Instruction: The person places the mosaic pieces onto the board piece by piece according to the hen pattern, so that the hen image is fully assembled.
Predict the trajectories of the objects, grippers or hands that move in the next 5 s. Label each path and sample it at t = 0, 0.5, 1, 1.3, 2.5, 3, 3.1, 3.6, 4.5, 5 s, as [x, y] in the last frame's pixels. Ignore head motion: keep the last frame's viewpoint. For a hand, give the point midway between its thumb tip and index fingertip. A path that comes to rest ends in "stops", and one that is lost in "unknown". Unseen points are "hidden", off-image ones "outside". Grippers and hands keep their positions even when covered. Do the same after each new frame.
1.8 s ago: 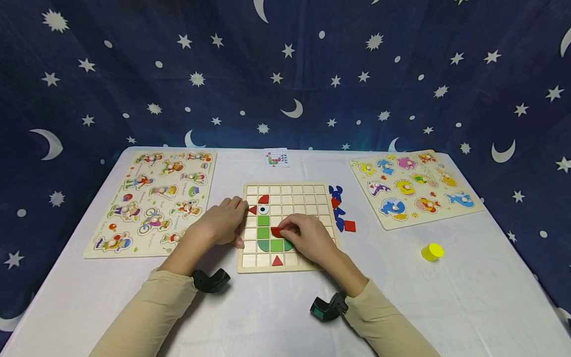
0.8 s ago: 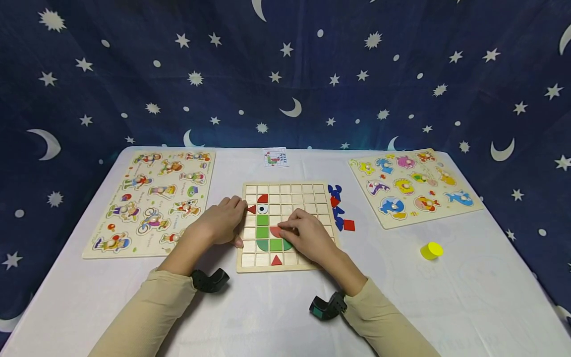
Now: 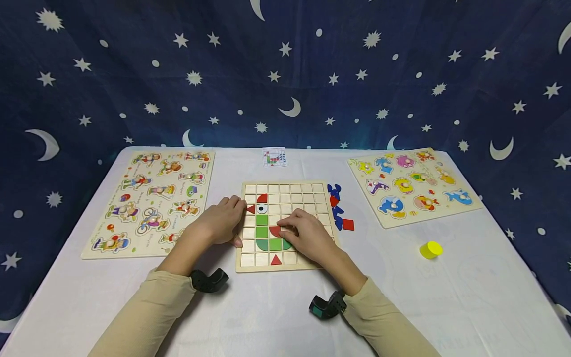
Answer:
right hand: [279, 229] [278, 231] [279, 231] [285, 222] [352, 225] [351, 226] [352, 227] [353, 227] [356, 226] [348, 222]

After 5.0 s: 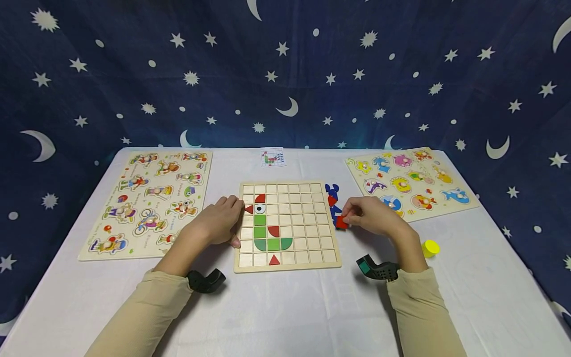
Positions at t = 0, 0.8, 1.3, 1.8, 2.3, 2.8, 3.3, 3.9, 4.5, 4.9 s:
red square tile: [342, 223] [311, 224] [293, 227] [286, 230] stops
right hand: [346, 221] [315, 221] [297, 225] [289, 228] [289, 229] [288, 228] [288, 229] [288, 229] [288, 229] [312, 207]

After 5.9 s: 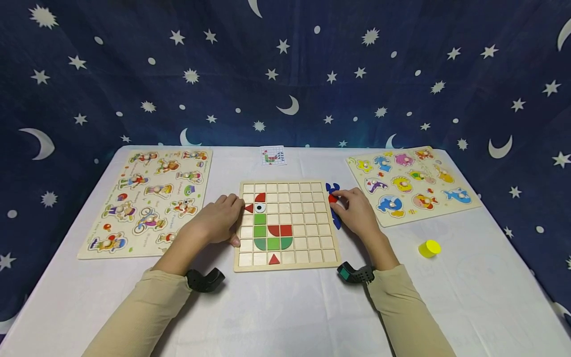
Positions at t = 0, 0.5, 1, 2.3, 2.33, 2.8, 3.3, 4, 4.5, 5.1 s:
red quarter-circle tile: [333, 199] [333, 199] [334, 199] [338, 198] [338, 198] [336, 199] [334, 198] [341, 195] [332, 199] [316, 207]
right hand: [335, 200] [335, 201] [335, 201] [337, 197] [337, 197] [336, 198] [336, 193] [338, 195] [333, 199] [320, 208]

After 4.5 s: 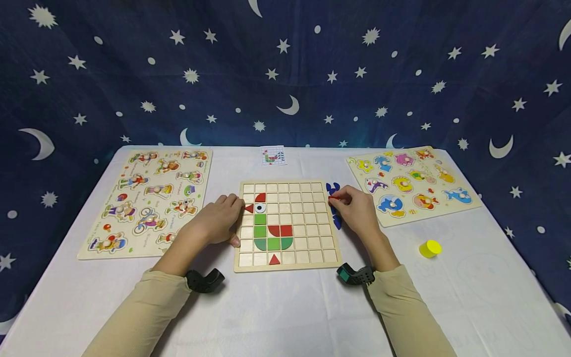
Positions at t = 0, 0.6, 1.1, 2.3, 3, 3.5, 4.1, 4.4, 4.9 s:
red quarter-circle tile: [332, 199] [317, 207] [303, 223] [300, 229] stops
right hand: [333, 200] [321, 208] [308, 222] [302, 229] stops

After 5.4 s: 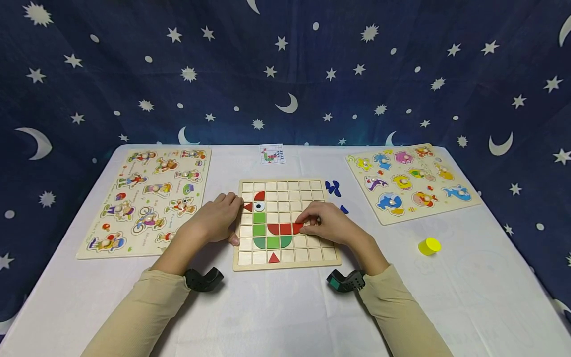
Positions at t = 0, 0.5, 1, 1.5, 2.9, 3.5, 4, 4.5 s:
right hand: [299, 229] [296, 228] [291, 230] [288, 227] [338, 197] [334, 207] stops

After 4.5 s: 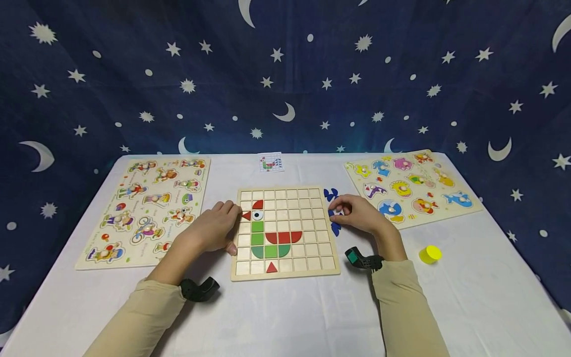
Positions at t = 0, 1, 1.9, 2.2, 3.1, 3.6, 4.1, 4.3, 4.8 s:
blue leaf-shaped tile: [342, 213] [331, 212] [324, 213] [320, 214] [298, 223] [297, 225] stops
right hand: [332, 216] [332, 211] [327, 214] [323, 214] [302, 223] [299, 226] stops

